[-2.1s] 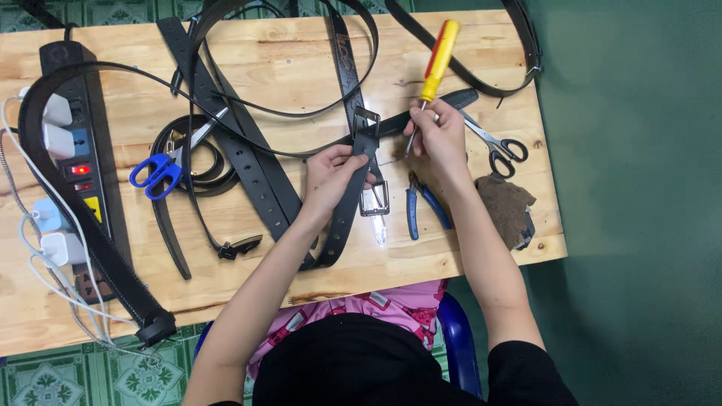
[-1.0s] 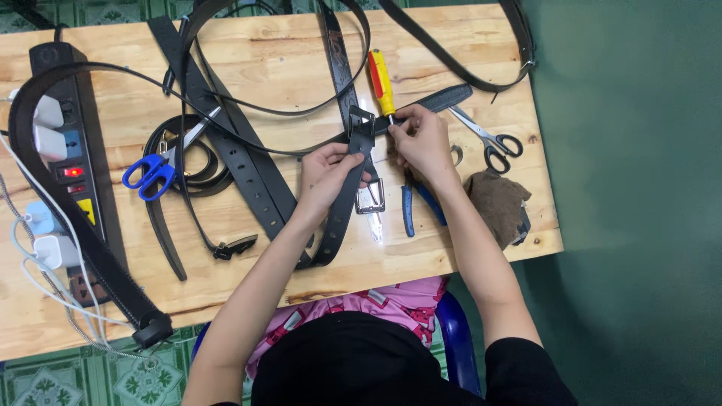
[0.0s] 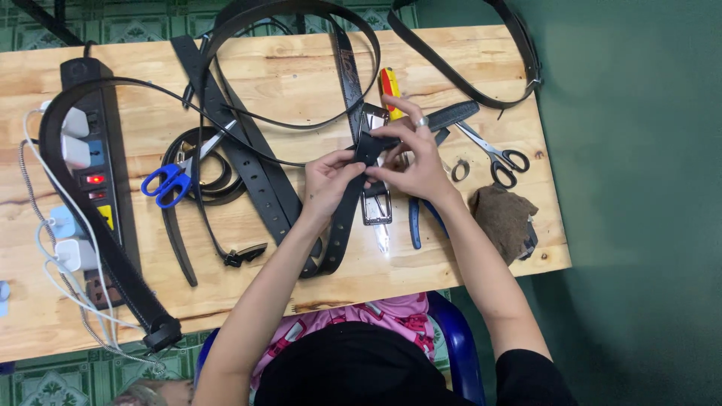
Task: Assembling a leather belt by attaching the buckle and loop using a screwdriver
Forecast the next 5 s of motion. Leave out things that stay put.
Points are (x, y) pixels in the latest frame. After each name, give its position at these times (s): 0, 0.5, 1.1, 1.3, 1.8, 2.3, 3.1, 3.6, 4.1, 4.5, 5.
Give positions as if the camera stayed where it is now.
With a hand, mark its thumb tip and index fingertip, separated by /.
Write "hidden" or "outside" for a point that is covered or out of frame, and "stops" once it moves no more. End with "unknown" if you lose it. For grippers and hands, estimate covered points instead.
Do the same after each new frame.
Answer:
metal buckle with black leather tab: (373, 124) (377, 132) (374, 141) (377, 134) (380, 141) (395, 160) (403, 166) (397, 151) (389, 150) (384, 152) (386, 144)
left hand: (367, 166)/(364, 158) (375, 167)/(371, 159) (366, 166)/(366, 159) (366, 165)/(365, 157) (369, 168)/(368, 159) (375, 185)/(370, 169) (370, 173)/(370, 170) (368, 166)/(363, 159) (360, 165)/(355, 157) (361, 169)/(349, 138) (364, 171)/(361, 146)
right hand: (364, 167)/(372, 131) (383, 152)/(375, 137) (379, 161)/(386, 103) (375, 163)/(381, 104) (380, 167)/(377, 131) (393, 186)/(380, 140) (383, 167)/(392, 139) (381, 161)/(392, 118) (381, 164)/(382, 121) (380, 164)/(378, 136) (386, 152)/(385, 129)

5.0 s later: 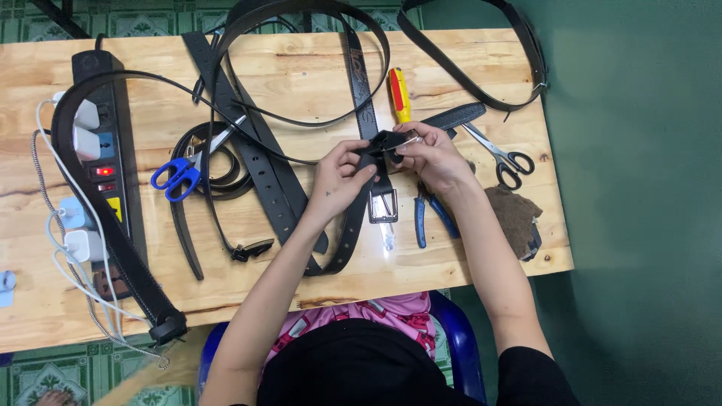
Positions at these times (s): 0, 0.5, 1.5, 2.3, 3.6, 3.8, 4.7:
metal buckle with black leather tab: (395, 142) (384, 144) (366, 133) (364, 134) (379, 141) (372, 133) (383, 137)
left hand: (373, 169)/(370, 144) (369, 165)/(376, 159) (364, 156)/(362, 156) (369, 157)/(365, 161) (381, 167)/(377, 170) (373, 157)/(372, 159) (365, 150)/(378, 146)
right hand: (395, 150)/(394, 128) (384, 168)/(383, 133) (372, 159)/(372, 157) (378, 154)/(374, 156) (390, 170)/(391, 176) (387, 151)/(386, 157) (399, 137)/(395, 138)

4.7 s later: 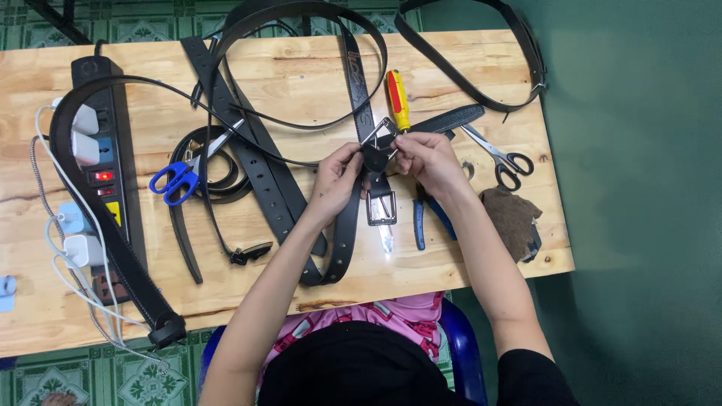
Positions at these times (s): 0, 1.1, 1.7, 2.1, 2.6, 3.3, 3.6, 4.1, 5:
metal buckle with black leather tab: (381, 140) (376, 142) (374, 149) (372, 155) (369, 155) (385, 153) (388, 149) (367, 123) (348, 145)
left hand: (363, 153)/(376, 148) (366, 168)/(376, 150) (371, 159)/(375, 153) (371, 161)/(373, 157) (371, 161)/(372, 159) (386, 175)/(383, 163) (378, 170)/(378, 159) (361, 154)/(367, 147) (362, 174)/(368, 154)
right hand: (397, 139)/(393, 141) (391, 137)/(388, 148) (386, 146)/(386, 156) (381, 158)/(382, 164) (380, 158)/(381, 164) (394, 142)/(395, 149) (399, 135)/(401, 142) (389, 145)/(381, 138) (376, 179)/(380, 176)

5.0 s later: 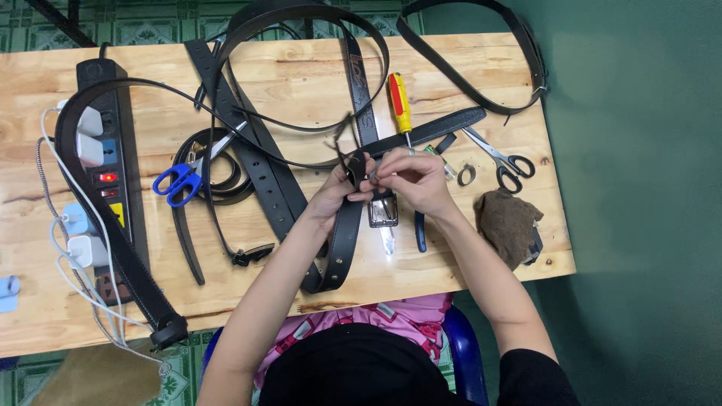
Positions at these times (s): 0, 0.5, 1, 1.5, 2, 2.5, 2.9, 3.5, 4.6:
metal buckle with black leather tab: (349, 147) (365, 148) (358, 156) (367, 155) (369, 148) (365, 129) (370, 131) (375, 124) (373, 125)
left hand: (362, 175)/(368, 156) (372, 179)/(370, 172) (375, 188)/(375, 175) (373, 182)/(376, 170) (368, 174)/(368, 162) (361, 154)/(360, 148) (361, 155)/(356, 148) stops
right hand: (376, 180)/(379, 178) (370, 184)/(371, 180) (377, 183)/(378, 182) (375, 181)/(377, 175) (371, 176)/(379, 168) (370, 165)/(370, 160) (365, 167)/(366, 156) (375, 156)/(374, 159) (373, 160)/(373, 164)

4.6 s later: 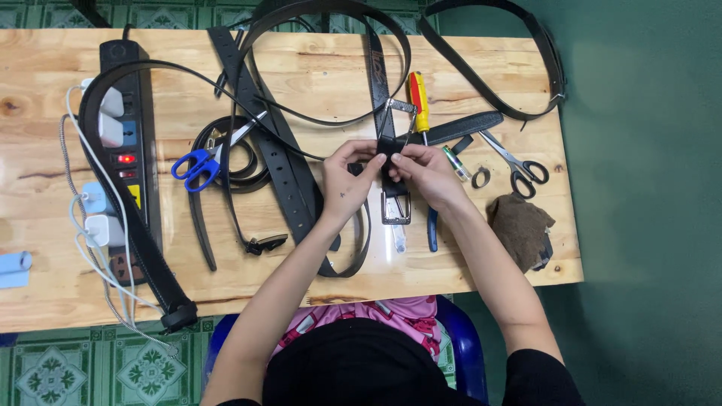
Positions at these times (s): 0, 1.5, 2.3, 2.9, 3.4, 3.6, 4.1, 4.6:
black leather belt strap with holes: (365, 228) (362, 222) (387, 227) (354, 215) (352, 215) stops
metal buckle with black leather tab: (396, 123) (406, 121) (393, 126) (429, 110) (406, 119) (406, 120) (404, 124) (398, 127)
left hand: (384, 154)/(377, 141) (353, 142)/(354, 135) (355, 157)/(362, 151) (372, 154)/(375, 144) (374, 151)/(366, 138) (375, 153)/(369, 141) (388, 161)/(378, 144) (375, 153)/(368, 129)
right hand: (393, 159)/(392, 163) (394, 152)/(391, 146) (384, 158)/(386, 157) (412, 139)/(411, 138) (393, 155)/(393, 150) (394, 154)/(392, 148) (390, 158)/(389, 154) (384, 160)/(384, 149)

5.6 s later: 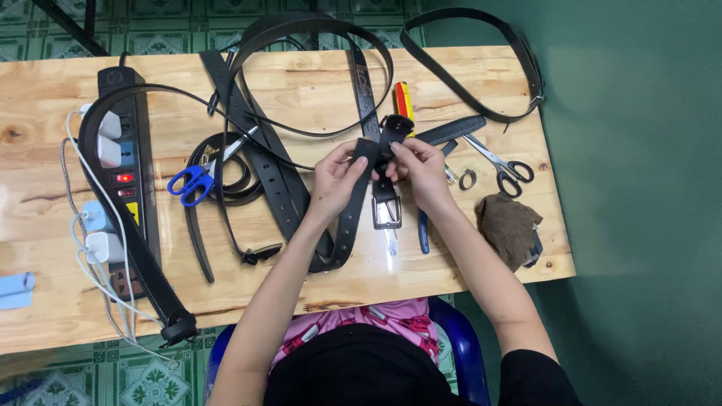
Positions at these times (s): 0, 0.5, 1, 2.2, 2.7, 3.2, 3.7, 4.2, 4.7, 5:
metal buckle with black leather tab: (396, 129) (384, 142) (382, 144) (393, 131) (397, 131) (388, 136) (376, 135) (367, 131) (369, 134) (371, 136)
left hand: (366, 159)/(369, 145) (376, 167)/(368, 144) (373, 163)/(370, 152) (374, 165)/(377, 160) (376, 166)/(377, 159) (371, 167)/(374, 162) (368, 167)/(370, 164) (360, 163)/(362, 160) (360, 165)/(360, 164) (362, 167)/(362, 167)
right hand: (392, 147)/(390, 149) (388, 154)/(384, 156) (384, 158)/(384, 159) (382, 165)/(385, 141) (384, 162)/(387, 143) (382, 162)/(383, 145) (413, 129)/(413, 124) (442, 165)/(439, 156) (410, 191)/(419, 168) (413, 190)/(417, 171)

